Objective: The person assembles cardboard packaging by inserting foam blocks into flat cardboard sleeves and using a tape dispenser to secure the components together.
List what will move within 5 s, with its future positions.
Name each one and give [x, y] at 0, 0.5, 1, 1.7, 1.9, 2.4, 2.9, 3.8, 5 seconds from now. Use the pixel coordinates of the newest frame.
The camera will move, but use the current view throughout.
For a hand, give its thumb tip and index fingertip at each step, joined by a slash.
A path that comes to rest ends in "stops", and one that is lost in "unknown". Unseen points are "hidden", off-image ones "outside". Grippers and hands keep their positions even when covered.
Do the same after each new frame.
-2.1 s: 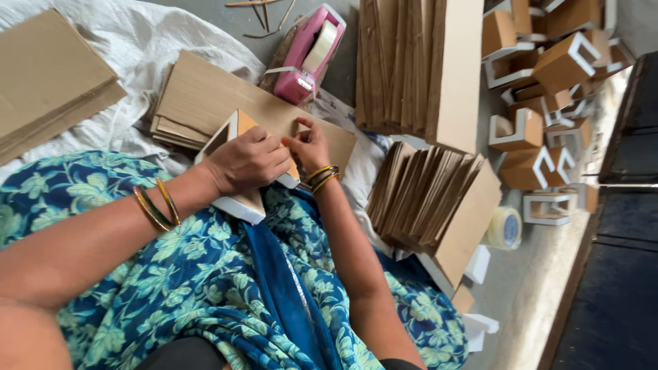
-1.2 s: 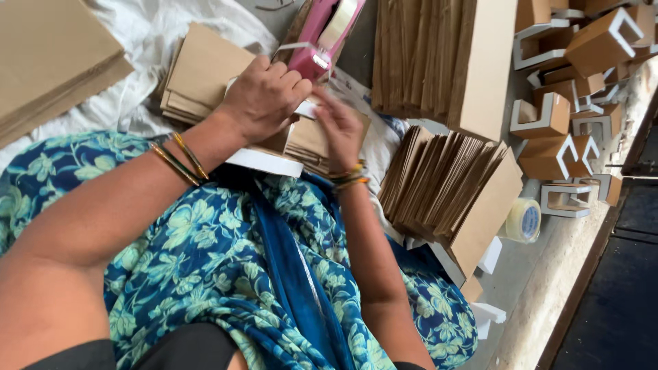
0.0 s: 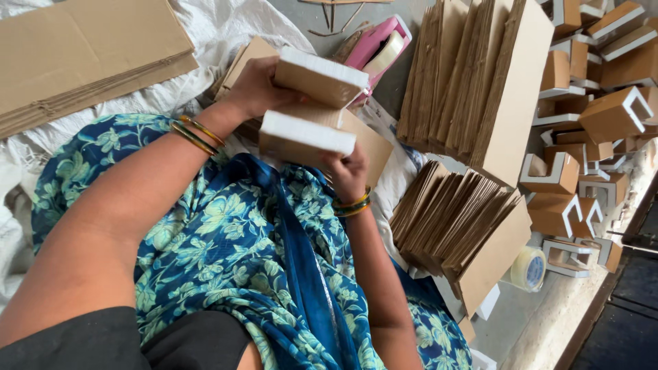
cardboard-covered U-shaped foam block: [311, 110] [330, 130] [334, 148] [328, 138] [326, 137] [333, 146] [322, 151] [323, 172] [319, 182]
left hand: [303, 98]/[302, 74] [318, 99]/[324, 76] [340, 126]/[335, 105] [343, 116]/[337, 97] [340, 121]/[343, 101] [343, 130]/[345, 103] [329, 133]/[332, 114] [327, 149]/[323, 133] [325, 169]/[338, 152]
right hand: [322, 151]/[326, 140] [353, 193]/[347, 179] [378, 87]/[372, 85] [362, 134]/[355, 139] [351, 137]/[346, 145] [328, 150]/[327, 144] [309, 190]/[310, 166] [354, 101]/[349, 107] [349, 145]/[341, 147]

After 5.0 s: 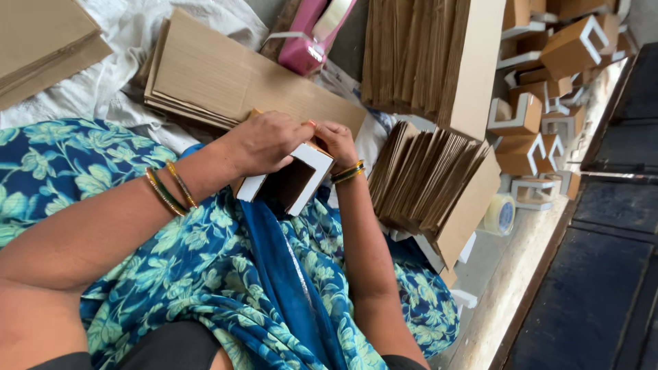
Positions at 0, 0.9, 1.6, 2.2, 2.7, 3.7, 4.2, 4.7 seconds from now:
cardboard-covered U-shaped foam block: [288, 170] [292, 165] [319, 134] [299, 139] [601, 151] [582, 26] stops
white U-shaped foam block: hidden hidden hidden hidden hidden outside outside [352, 149]
left hand: [291, 157]/[303, 136] [283, 165]/[306, 129] [288, 125]/[276, 108] [284, 118]/[277, 89] [243, 106]/[244, 88] outside outside [266, 140]/[297, 109]
right hand: [315, 125]/[307, 128] [312, 136]/[295, 142] [326, 139]/[324, 125] [308, 153]/[306, 135] [595, 103]/[594, 74] [342, 177]/[333, 165] [322, 195]/[315, 184] [386, 174]/[421, 120]

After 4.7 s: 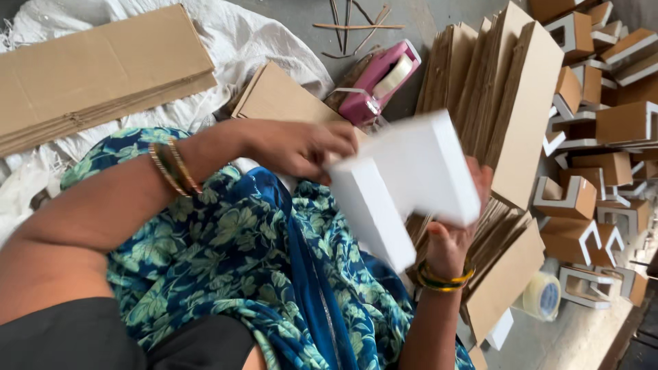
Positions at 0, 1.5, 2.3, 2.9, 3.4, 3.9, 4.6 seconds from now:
white U-shaped foam block: [406, 190] [349, 133] [342, 128] [333, 120] [352, 123] [356, 147] [353, 138]
long cardboard strip: [293, 103] [307, 109] [336, 108] [344, 167] [356, 152] [378, 156] [351, 174]
short cardboard strip: [506, 277] [506, 277] [506, 277] [506, 277] [506, 277] [506, 277] [523, 243]
left hand: [331, 175]/[360, 154] [297, 115]/[293, 110] [318, 141]/[299, 119] [306, 113]/[301, 90] [324, 181]/[342, 95] [316, 188]/[361, 118] [314, 179]/[339, 132]
right hand: [431, 220]/[468, 178] [355, 152]/[366, 152] [325, 168]/[336, 159] [367, 198]/[369, 187] [360, 183]/[362, 156] [411, 157]/[423, 134] [510, 238]/[549, 243]

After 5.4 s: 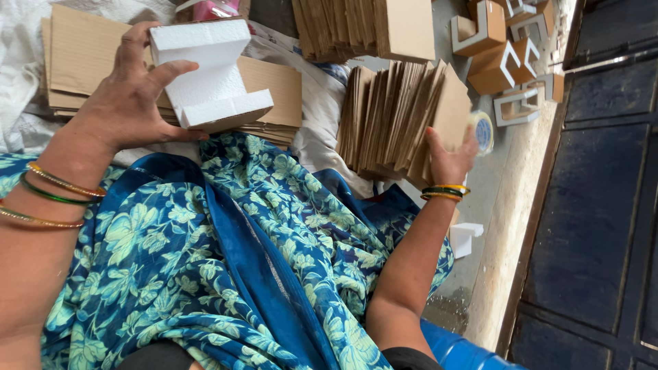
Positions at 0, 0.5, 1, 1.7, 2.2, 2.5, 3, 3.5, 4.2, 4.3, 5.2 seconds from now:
white U-shaped foam block: [209, 77] [209, 76] [207, 78] [186, 104] [182, 104] [188, 112] [205, 79] [211, 86] [208, 92] [208, 94] [230, 100]
long cardboard strip: [231, 120] [231, 120] [230, 121] hidden hidden hidden hidden hidden hidden hidden [248, 160]
short cardboard strip: [449, 113] [446, 118] [446, 121] [237, 80] [212, 93] [224, 91] [196, 74] [226, 87] [213, 94] [212, 97] [219, 105]
left hand: [198, 143]/[193, 69] [198, 143]/[194, 60] [195, 148]/[194, 61] [212, 148]/[186, 48] [211, 144]/[206, 64] [208, 143]/[210, 79] [212, 145]/[185, 92] [210, 157]/[191, 52] [202, 156]/[187, 77] [203, 153]/[186, 82] [205, 155]/[174, 87]
right hand: [429, 130]/[472, 125] [426, 135]/[464, 136] [428, 136]/[467, 136] [227, 135]/[257, 67] [232, 218]/[221, 134] [256, 154]/[227, 130] [192, 112]/[213, 110] [196, 111]/[196, 121] [234, 106]/[238, 112] [229, 112]/[232, 116] [265, 85]/[270, 79]

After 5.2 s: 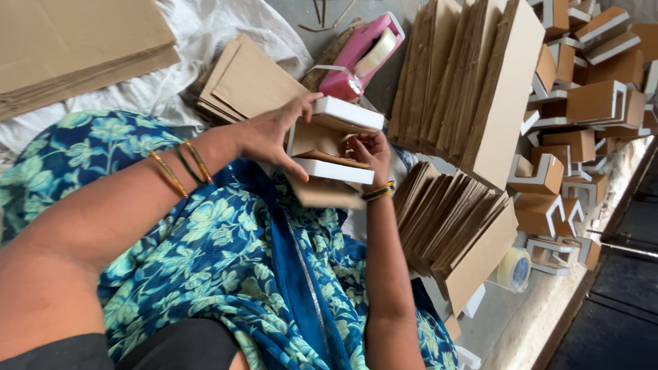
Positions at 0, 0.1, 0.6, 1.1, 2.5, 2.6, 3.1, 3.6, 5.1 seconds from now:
white U-shaped foam block: [329, 142] [328, 144] [326, 149] [323, 148] [314, 137] [309, 136] [304, 141] [305, 141] [302, 148]
long cardboard strip: [321, 193] [306, 202] [307, 210] [301, 209] [275, 195] [269, 193] [267, 196] [268, 194] [273, 200]
short cardboard strip: [324, 144] [325, 144] [321, 152] [317, 151] [314, 138] [311, 138] [307, 140] [308, 139] [302, 146]
left hand: [298, 178]/[304, 120] [317, 159]/[309, 104] [304, 133]/[329, 94] [332, 133]/[320, 105] [307, 130]/[315, 88] [303, 131]/[319, 82] [311, 119]/[333, 97] [316, 120]/[338, 101] [313, 126]/[330, 105]
right hand: [355, 140]/[360, 136] [355, 140]/[362, 137] [354, 147]/[386, 118] [349, 142]/[372, 120] [338, 134]/[353, 111] [335, 134]/[350, 113] [339, 130]/[344, 110] [366, 89]/[363, 86] [349, 100]/[340, 101]

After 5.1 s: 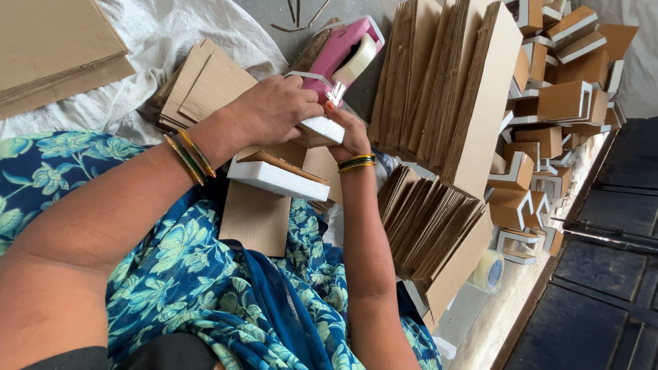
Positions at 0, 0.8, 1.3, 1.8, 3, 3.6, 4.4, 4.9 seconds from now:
white U-shaped foam block: [286, 156] [286, 158] [291, 153] [303, 148] [310, 164] [310, 156] [310, 168] [308, 165]
short cardboard strip: [286, 154] [291, 155] [294, 150] [302, 145] [309, 149] [317, 150] [312, 152] [310, 148]
left hand: [297, 135]/[314, 114] [299, 134]/[317, 117] [303, 132]/[318, 114] [297, 132]/[313, 106] [347, 96]/[340, 91] [314, 134]/[309, 131] [331, 94]/[317, 104] [320, 104]/[310, 102]
right hand: [334, 104]/[324, 105] [335, 125]/[334, 115] [322, 135]/[334, 120] [320, 146]/[327, 141] [326, 145]/[339, 118] [327, 140]/[340, 116] [324, 147]/[334, 121] [322, 148]/[335, 122]

